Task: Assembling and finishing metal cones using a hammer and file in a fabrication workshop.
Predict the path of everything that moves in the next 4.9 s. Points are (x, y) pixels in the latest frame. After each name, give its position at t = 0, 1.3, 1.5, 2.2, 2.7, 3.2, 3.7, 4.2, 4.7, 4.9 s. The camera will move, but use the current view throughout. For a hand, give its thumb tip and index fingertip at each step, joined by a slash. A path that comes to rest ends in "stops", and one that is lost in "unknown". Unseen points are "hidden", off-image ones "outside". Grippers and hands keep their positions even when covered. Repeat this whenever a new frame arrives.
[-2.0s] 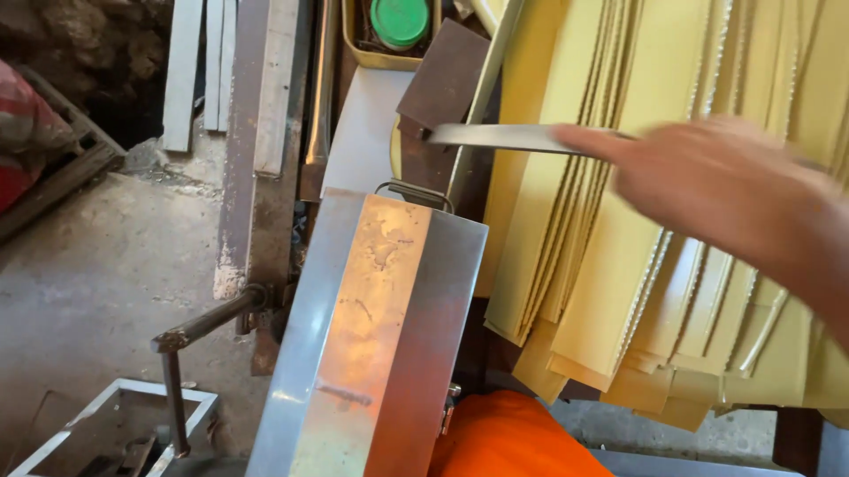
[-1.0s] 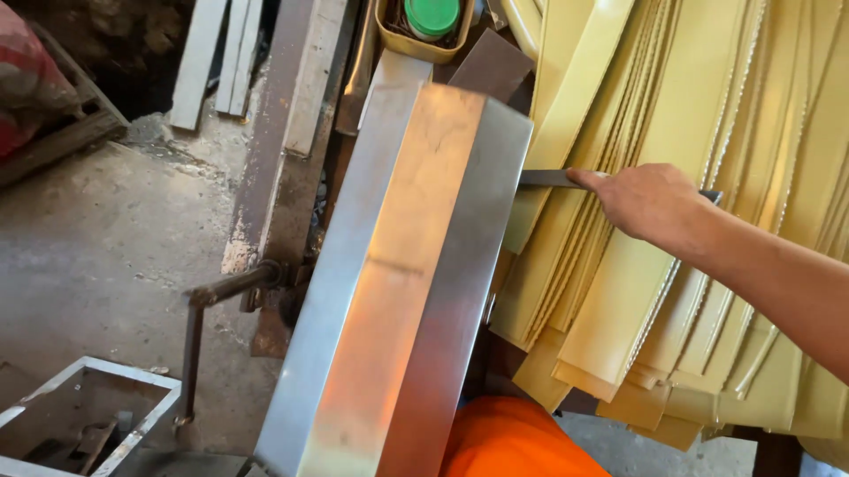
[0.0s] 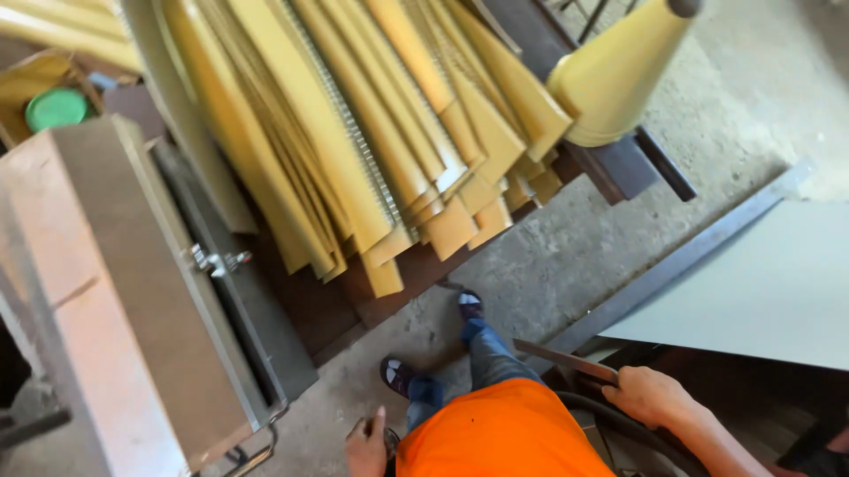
flat metal file with blue-black handle: (584, 367) (777, 90) (692, 16) outside outside stops
yellow sheet-metal cone: (617, 73) (617, 73) (617, 73) (617, 73) (617, 73) (562, 27) (539, 233) (565, 262) (530, 286) (523, 301)
yellow sheet-metal cone: hidden hidden hidden hidden hidden (626, 49) (579, 41) outside outside outside
left hand: (376, 411)/(375, 429) outside outside (648, 97)/(626, 116) outside outside (662, 175)/(622, 190) (653, 233)/(638, 231) (550, 289)/(542, 272) (524, 314)/(520, 295)
right hand: (605, 390)/(625, 394) (797, 133)/(798, 137) (724, 50)/(728, 54) outside outside outside outside/(607, 15) outside outside outside

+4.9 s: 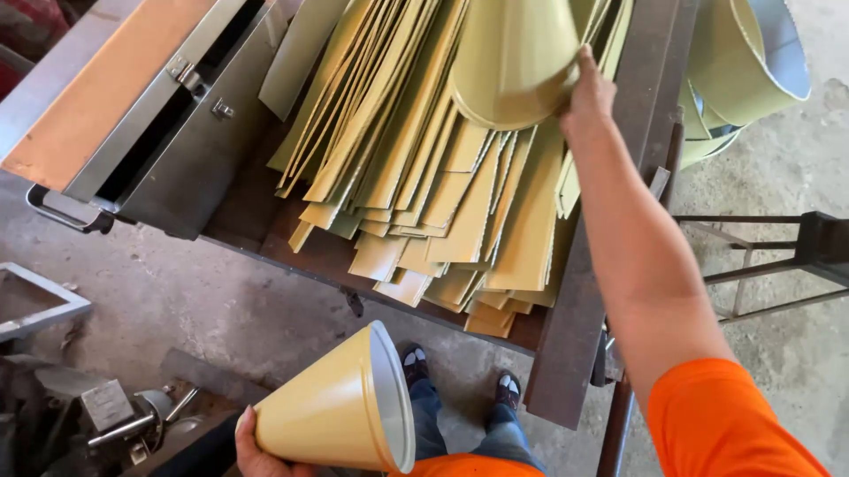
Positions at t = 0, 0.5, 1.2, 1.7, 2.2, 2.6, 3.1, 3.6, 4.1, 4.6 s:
yellow sheet-metal cone: (342, 404) (370, 369) (483, 394) (472, 403) (472, 406) (493, 428) (475, 457) (490, 443) (486, 429) (482, 420)
yellow sheet-metal cone: (515, 56) (485, 110) (485, 110) (485, 110) (485, 110) (485, 110) (485, 110) hidden hidden hidden
left hand: (248, 412)/(273, 397) (283, 356)/(310, 347) (445, 411)/(475, 395) (444, 411)/(472, 402) (458, 413)/(490, 404) outside/(489, 438) outside outside outside outside
right hand: (591, 49)/(581, 59) (638, 153)/(630, 153) (603, 438)/(589, 438) (579, 457)/(572, 467) (558, 465)/(555, 476) outside outside (645, 392)/(640, 398) (619, 333)/(617, 342) (625, 342)/(626, 347)

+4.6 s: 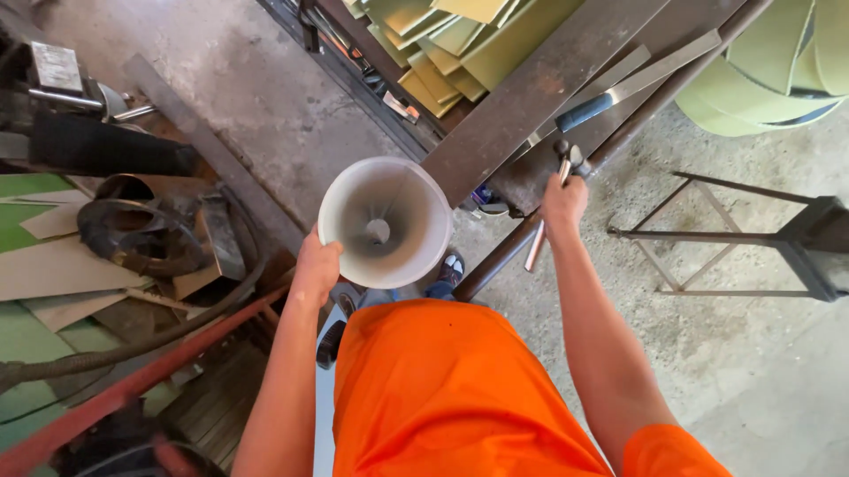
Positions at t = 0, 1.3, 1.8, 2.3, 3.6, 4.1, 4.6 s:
ball-peen hammer with steel handle: (554, 196) (445, 202) (447, 194) (452, 186) (456, 198) (446, 213) (449, 206)
left hand: (337, 246)/(338, 221) (336, 221)/(333, 202) (337, 208)/(335, 201) (342, 205)/(340, 201) (341, 174)/(342, 169) (348, 170)/(346, 166) (351, 170)/(351, 162)
right hand: (553, 178)/(552, 189) (447, 200)/(472, 204) (450, 196)/(476, 206) (457, 186)/(481, 198) (456, 200)/(481, 212) (455, 209)/(478, 220) (450, 209)/(475, 219)

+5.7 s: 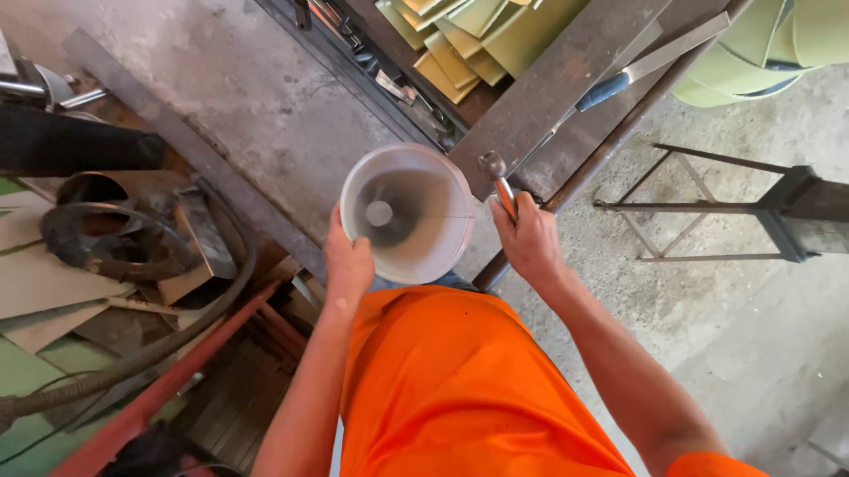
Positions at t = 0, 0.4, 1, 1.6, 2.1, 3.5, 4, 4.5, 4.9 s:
yellow sheet-metal cone: (406, 213) (408, 217) (409, 213) (410, 217) (408, 218) (425, 227) stops
ball-peen hammer with steel handle: (508, 199) (505, 199) (499, 192) (496, 199) (490, 207) (488, 167) (519, 192) (513, 204) (498, 208)
left hand: (358, 241)/(345, 195) (356, 237)/(350, 196) (355, 229)/(348, 186) (353, 222)/(355, 182) (352, 217)/(362, 181) (402, 260)/(370, 225) (380, 254)/(364, 213) stops
right hand: (492, 207)/(514, 216) (491, 202)/(513, 209) (491, 204)/(511, 205) (492, 209)/(509, 209) (493, 208)/(510, 211) (456, 185)/(494, 178) (501, 200)/(524, 210) (503, 212)/(520, 214) (502, 207)/(517, 208)

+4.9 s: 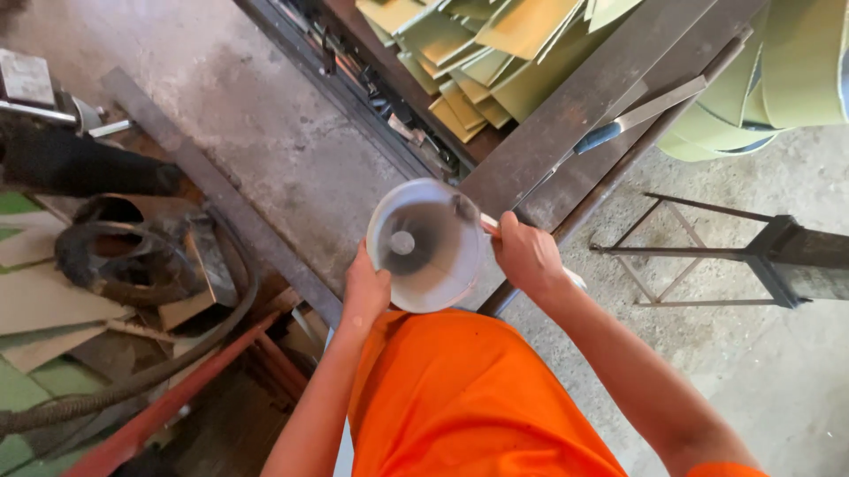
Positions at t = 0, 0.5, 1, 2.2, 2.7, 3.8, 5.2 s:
ball-peen hammer with steel handle: (496, 229) (520, 218) (504, 231) (503, 241) (503, 226) (518, 230) (521, 221)
left hand: (380, 271)/(371, 234) (376, 265)/(374, 226) (371, 254)/(380, 218) (377, 230)/(389, 212) (381, 232)/(384, 209) (378, 273)/(380, 233) (368, 255)/(378, 223)
right hand: (500, 228)/(514, 229) (511, 232)/(524, 233) (504, 239)/(517, 238) (504, 238)/(516, 239) (503, 244)/(514, 244) (515, 239)/(528, 241) (511, 234)/(526, 236)

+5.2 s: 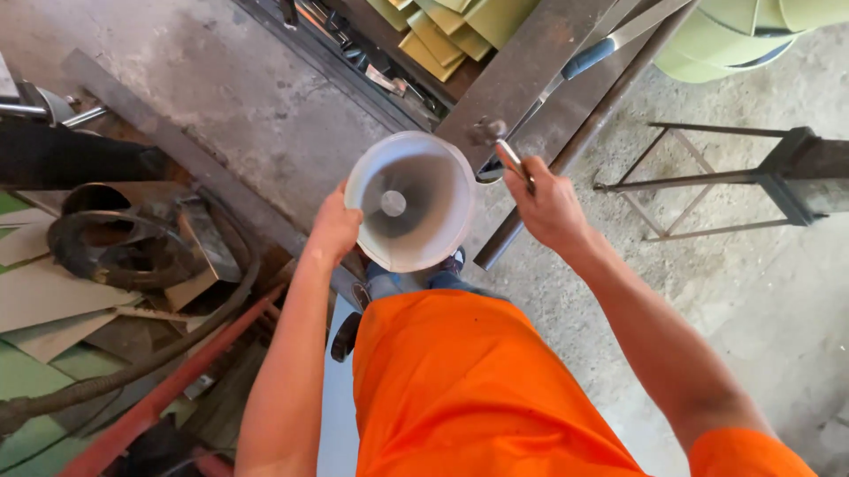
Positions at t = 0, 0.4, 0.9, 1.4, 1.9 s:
ball-peen hammer with steel handle: (517, 167) (489, 187) (502, 170) (499, 178) (497, 165)
left hand: (356, 217)/(364, 181) (366, 200)/(353, 185) (356, 206)/(351, 194) (356, 201)/(353, 191) (357, 187)/(353, 180)
right hand: (506, 182)/(524, 184) (480, 193)/(508, 195) (498, 190)/(518, 198) (501, 179)/(522, 185) (492, 180)/(515, 185)

